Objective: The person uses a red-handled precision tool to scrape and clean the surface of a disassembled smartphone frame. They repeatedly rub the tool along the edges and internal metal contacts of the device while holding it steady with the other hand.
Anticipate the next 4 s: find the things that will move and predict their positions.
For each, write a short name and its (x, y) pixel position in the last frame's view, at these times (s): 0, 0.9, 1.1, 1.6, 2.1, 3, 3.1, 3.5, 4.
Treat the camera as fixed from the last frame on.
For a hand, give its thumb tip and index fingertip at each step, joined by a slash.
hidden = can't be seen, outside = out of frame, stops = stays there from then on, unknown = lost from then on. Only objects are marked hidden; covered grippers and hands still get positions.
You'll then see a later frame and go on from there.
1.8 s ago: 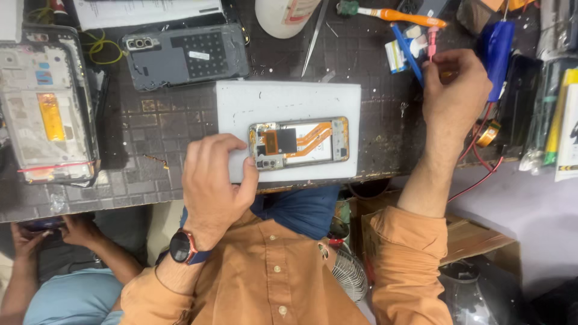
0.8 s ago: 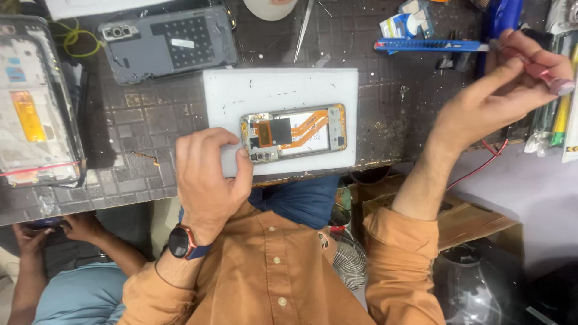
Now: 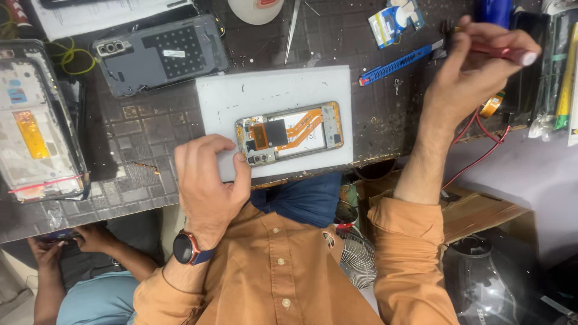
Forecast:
red precision screwdriver: (495, 51) (383, 129) (383, 130) (382, 133) (363, 141) (366, 131) (366, 135) (355, 136) (360, 140)
left hand: (236, 155)/(228, 145) (237, 154)/(229, 145) (238, 154)/(229, 144) (238, 154)/(230, 143) (239, 159)/(230, 144) (266, 167)/(236, 111) (266, 169)/(241, 113) (264, 169)/(240, 114) (262, 168)/(238, 117)
right hand: (468, 29)/(500, 32) (358, 135)/(402, 118) (356, 132)/(423, 123) (355, 132)/(417, 128) (344, 135)/(395, 141) (360, 132)/(400, 134) (362, 132)/(396, 131) (350, 134)/(388, 135) (353, 135)/(389, 139)

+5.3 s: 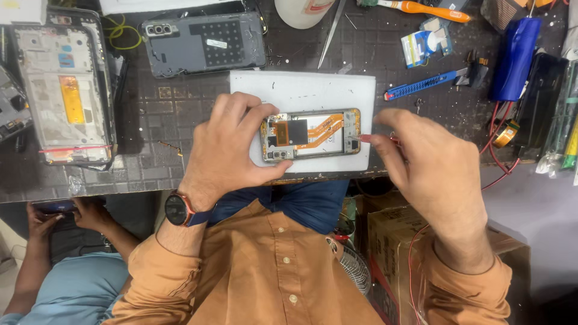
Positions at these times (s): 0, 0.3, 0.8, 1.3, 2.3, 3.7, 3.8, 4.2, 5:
red precision screwdriver: (379, 139) (385, 139) (382, 139) (382, 139) (392, 138) (396, 138) (393, 132) (382, 129) (384, 131)
left hand: (286, 159)/(271, 112) (286, 161)/(271, 112) (286, 160)/(272, 112) (287, 162)/(272, 111) (293, 152)/(282, 124) (263, 86)/(249, 37) (296, 133)/(282, 80) (301, 161)/(291, 104) (304, 164)/(289, 106)
right hand: (374, 142)/(383, 120) (374, 145)/(388, 117) (369, 148)/(383, 116) (376, 143)/(384, 120) (403, 132)/(412, 123) (370, 134)/(415, 128) (367, 130)/(405, 121) (367, 126)/(388, 108) (373, 133)/(409, 122)

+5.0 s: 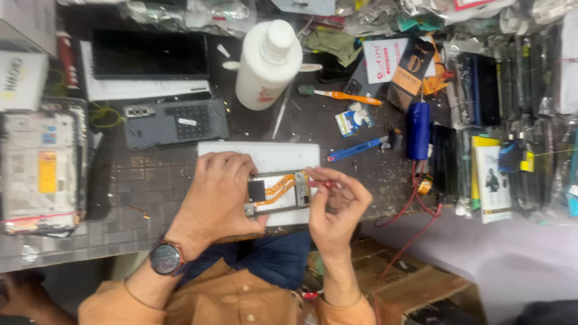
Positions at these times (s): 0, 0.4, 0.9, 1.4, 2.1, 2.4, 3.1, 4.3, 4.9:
red precision screwdriver: (326, 184) (325, 183) (323, 188) (321, 186) (326, 183) (329, 183) (342, 186) (334, 198) (329, 194)
left hand: (265, 216)/(251, 169) (266, 214)/(251, 168) (266, 215)/(251, 168) (268, 216)/(251, 168) (268, 215)/(251, 168) (266, 215)/(251, 169) (289, 195)/(288, 191) (257, 172)/(251, 155) (272, 189)/(271, 179)
right hand: (319, 187)/(342, 176) (318, 188)/(336, 179) (325, 184)/(329, 179) (315, 188)/(326, 182) (323, 187)/(331, 166) (324, 181)/(329, 173) (353, 184)/(359, 171) (322, 198)/(342, 191) (323, 197)/(336, 193)

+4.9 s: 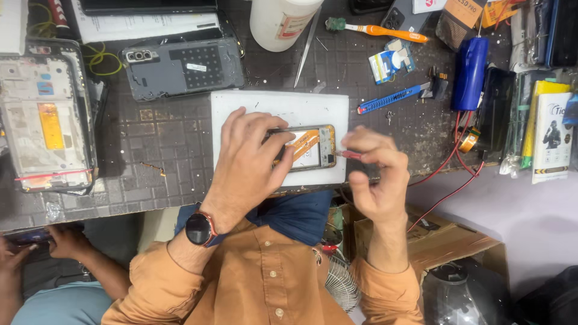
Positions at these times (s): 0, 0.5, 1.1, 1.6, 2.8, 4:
red precision screwdriver: (358, 156) (360, 157) (360, 156) (362, 157) (372, 155) (348, 189)
left hand: (290, 150)/(288, 138) (292, 153)/(290, 142) (290, 153)/(289, 140) (291, 153)/(290, 140) (304, 163)/(300, 138) (304, 203)/(306, 183)
right hand: (349, 160)/(366, 156) (363, 163)/(365, 149) (359, 157)/(365, 146) (364, 160)/(358, 148) (372, 155)/(377, 145) (341, 185)/(354, 178)

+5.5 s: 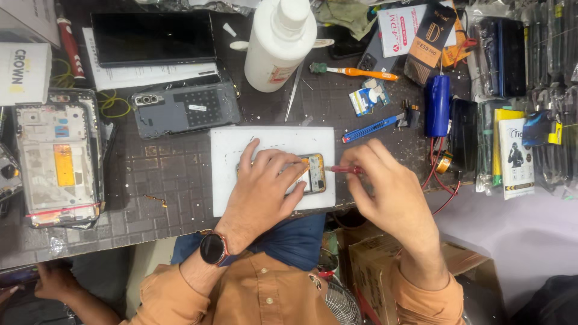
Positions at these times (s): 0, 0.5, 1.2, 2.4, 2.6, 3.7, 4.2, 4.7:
red precision screwdriver: (347, 169) (349, 170) (354, 168) (359, 153) (358, 153) (341, 153) stops
right hand: (347, 175)/(347, 162) (352, 176)/(349, 154) (359, 172)/(361, 161) (346, 153)/(380, 140) (345, 154)/(378, 141) (339, 151)/(341, 141) (342, 149)/(339, 143) (342, 155)/(341, 146)

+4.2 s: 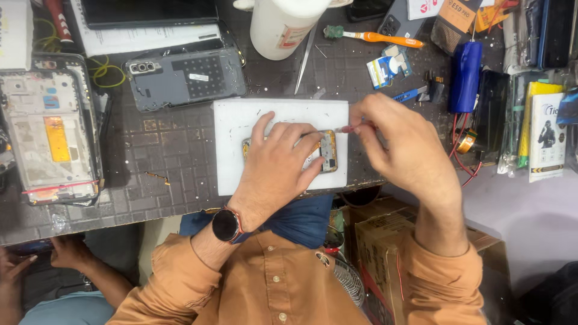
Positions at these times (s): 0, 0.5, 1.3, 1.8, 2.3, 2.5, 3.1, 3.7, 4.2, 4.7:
red precision screwdriver: (358, 129) (357, 131) (359, 129) (358, 130) (360, 126) (358, 126) (365, 128) (379, 144) (370, 171) (370, 174)
left hand: (319, 160)/(319, 137) (320, 163)/(319, 136) (321, 165)/(319, 137) (320, 164)/(318, 137) (319, 165)/(318, 137) (318, 165)/(319, 136) (320, 164)/(320, 136) (318, 160)/(314, 133) (277, 184)/(267, 141) (276, 184)/(267, 140)
right hand: (357, 126)/(355, 119) (357, 133)/(357, 122) (363, 127)/(364, 115) (361, 134)/(357, 115) (358, 133)/(364, 110) (361, 121)/(369, 114) (361, 131)/(366, 115) (377, 143)/(407, 124) (354, 172)/(397, 161) (351, 171)/(391, 166)

